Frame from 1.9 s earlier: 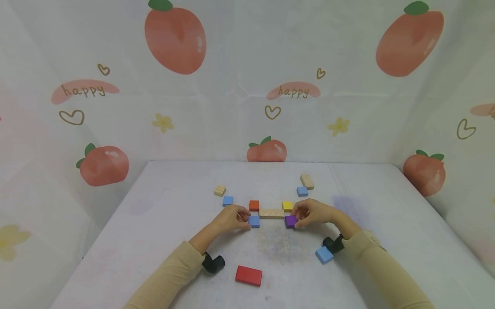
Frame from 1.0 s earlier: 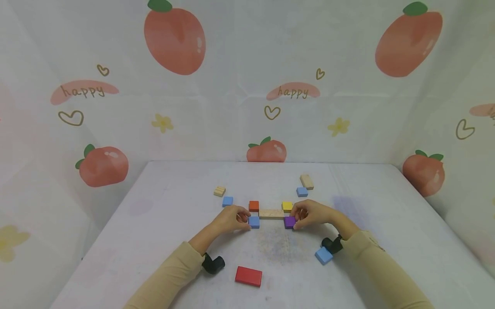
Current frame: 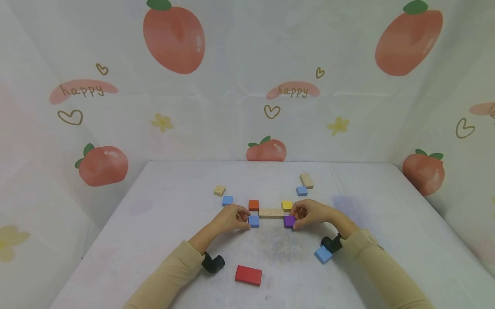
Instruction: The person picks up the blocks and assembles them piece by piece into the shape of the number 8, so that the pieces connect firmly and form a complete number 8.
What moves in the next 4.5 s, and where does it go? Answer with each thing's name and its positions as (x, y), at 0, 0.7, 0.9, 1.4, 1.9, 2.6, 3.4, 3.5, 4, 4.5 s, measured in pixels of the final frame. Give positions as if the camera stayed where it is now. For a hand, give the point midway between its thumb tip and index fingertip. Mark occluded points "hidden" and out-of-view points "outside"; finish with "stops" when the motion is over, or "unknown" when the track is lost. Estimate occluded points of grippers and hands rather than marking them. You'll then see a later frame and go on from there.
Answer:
right hand: (292, 224) (292, 224) (293, 224) (293, 224) (293, 224) (307, 229) (320, 251) (320, 252) (322, 254) (317, 250)

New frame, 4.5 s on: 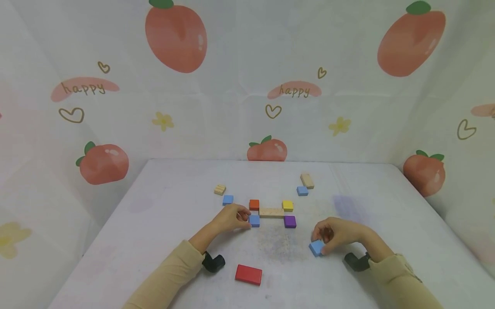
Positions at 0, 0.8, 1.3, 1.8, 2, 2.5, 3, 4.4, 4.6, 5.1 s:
light blue square block: (318, 248) (308, 234) (303, 231) (297, 231) (295, 231) stops
right hand: (318, 250) (308, 237) (304, 234) (297, 234) (296, 235) (293, 235) stops

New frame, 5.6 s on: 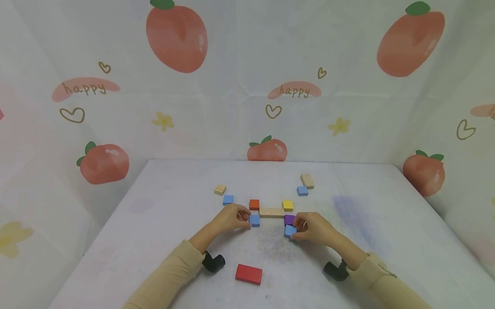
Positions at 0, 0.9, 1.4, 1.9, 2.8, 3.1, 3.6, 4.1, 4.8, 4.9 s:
left hand: (249, 223) (248, 222) (248, 222) (249, 222) (248, 223) (248, 223) (249, 222) (247, 221) (222, 201) (222, 201)
right hand: (292, 235) (293, 222) (293, 223) (293, 223) (296, 228) (294, 235) stops

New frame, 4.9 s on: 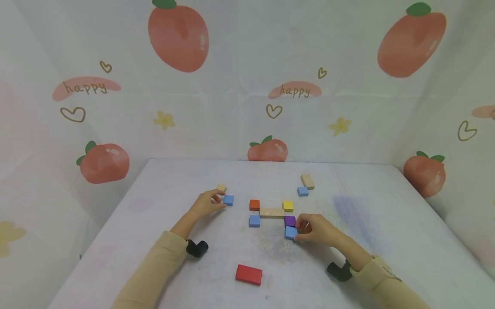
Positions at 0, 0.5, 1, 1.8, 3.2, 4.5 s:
light blue square block: (228, 200) (228, 200) (228, 201) (230, 204) (250, 223) (257, 233)
left hand: (222, 201) (223, 201) (221, 203) (223, 207) (244, 227) (250, 237)

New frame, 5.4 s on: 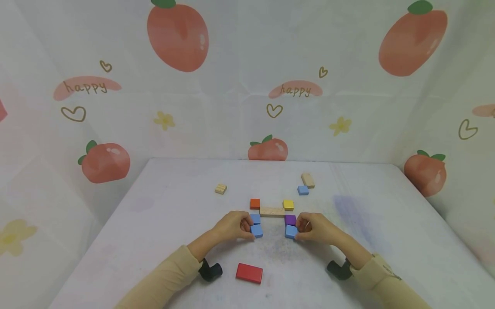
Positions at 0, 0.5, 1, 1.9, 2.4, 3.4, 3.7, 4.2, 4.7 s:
left hand: (251, 235) (249, 235) (249, 235) (249, 234) (249, 235) (247, 242) (244, 258) (241, 272) (241, 275)

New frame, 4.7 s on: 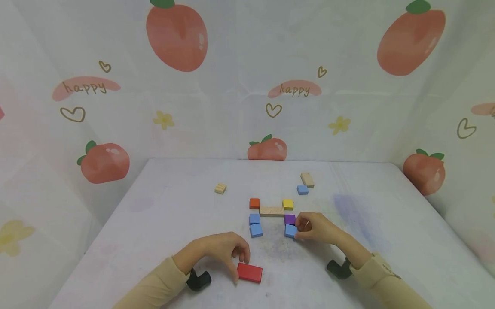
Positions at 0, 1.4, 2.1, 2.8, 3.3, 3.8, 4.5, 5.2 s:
red rectangular block: (249, 272) (263, 243) (271, 237) stops
left hand: (241, 275) (255, 246) (262, 241) (267, 242) stops

